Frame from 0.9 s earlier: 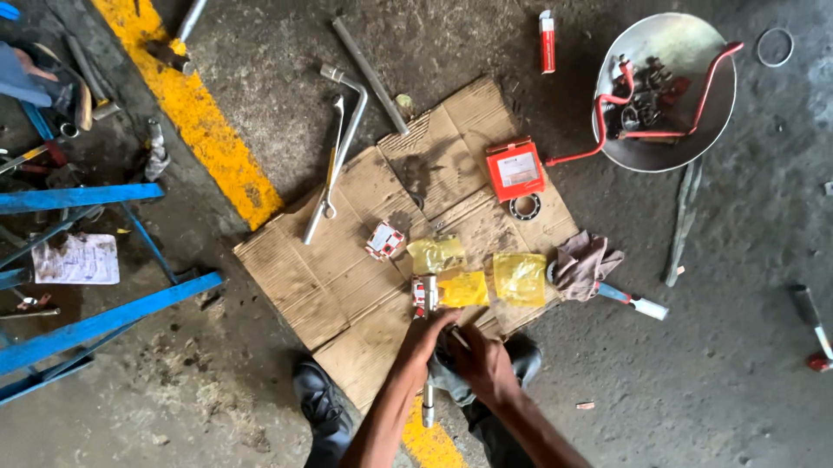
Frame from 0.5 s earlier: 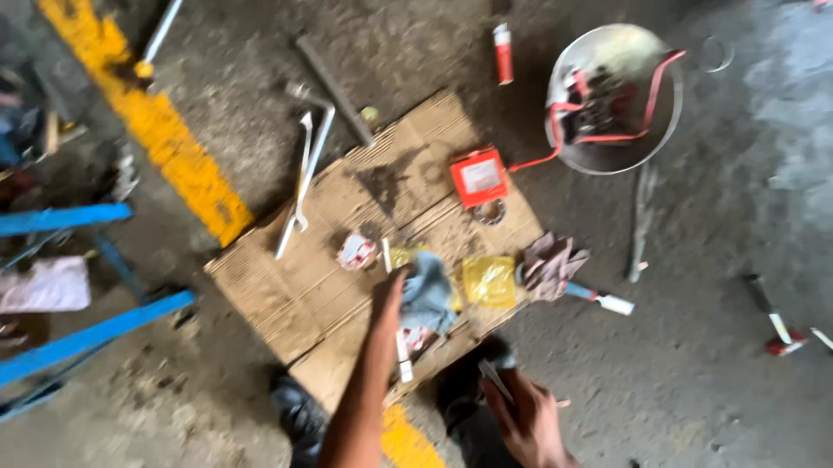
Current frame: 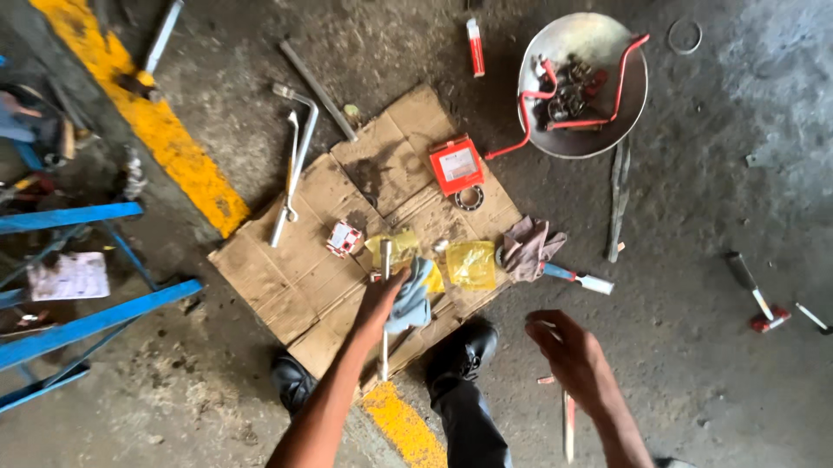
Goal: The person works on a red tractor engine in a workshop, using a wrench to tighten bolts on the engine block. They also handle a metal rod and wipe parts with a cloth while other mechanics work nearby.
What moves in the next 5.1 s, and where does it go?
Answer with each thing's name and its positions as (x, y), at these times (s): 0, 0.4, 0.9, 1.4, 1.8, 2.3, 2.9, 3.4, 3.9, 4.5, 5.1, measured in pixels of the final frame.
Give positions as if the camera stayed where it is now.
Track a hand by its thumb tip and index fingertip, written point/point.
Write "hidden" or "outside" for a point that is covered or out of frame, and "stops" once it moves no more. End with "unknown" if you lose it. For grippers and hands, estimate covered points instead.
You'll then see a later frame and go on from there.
long steel shaft: (385, 309) outside outside outside outside outside outside outside hidden hidden hidden
light blue cloth: (411, 299) (479, 460) outside outside outside outside outside outside outside outside outside
small thin metal tool: (549, 330) outside hidden hidden hidden outside outside hidden hidden hidden hidden
left hand: (403, 273)/(405, 290) outside outside outside outside outside outside outside unknown
right hand: (538, 329)/(532, 325) outside outside outside outside outside outside outside unknown

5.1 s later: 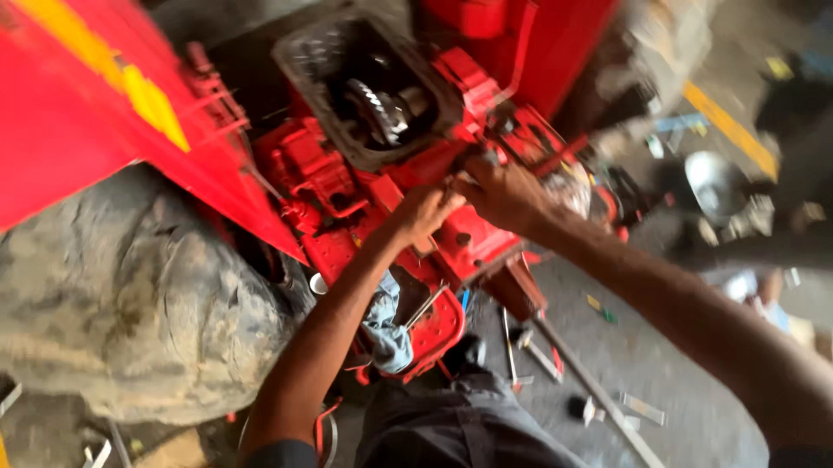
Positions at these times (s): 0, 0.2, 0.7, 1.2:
long steel shaft: (456, 186) (431, 179) (414, 160) (434, 153)
left hand: (463, 196)/(465, 194) (436, 188)/(443, 182) (426, 169)/(418, 171) (443, 165)/(434, 162)
right hand: (456, 185)/(468, 178) (445, 182)/(428, 168) (415, 143)/(412, 139) (426, 136)/(421, 137)

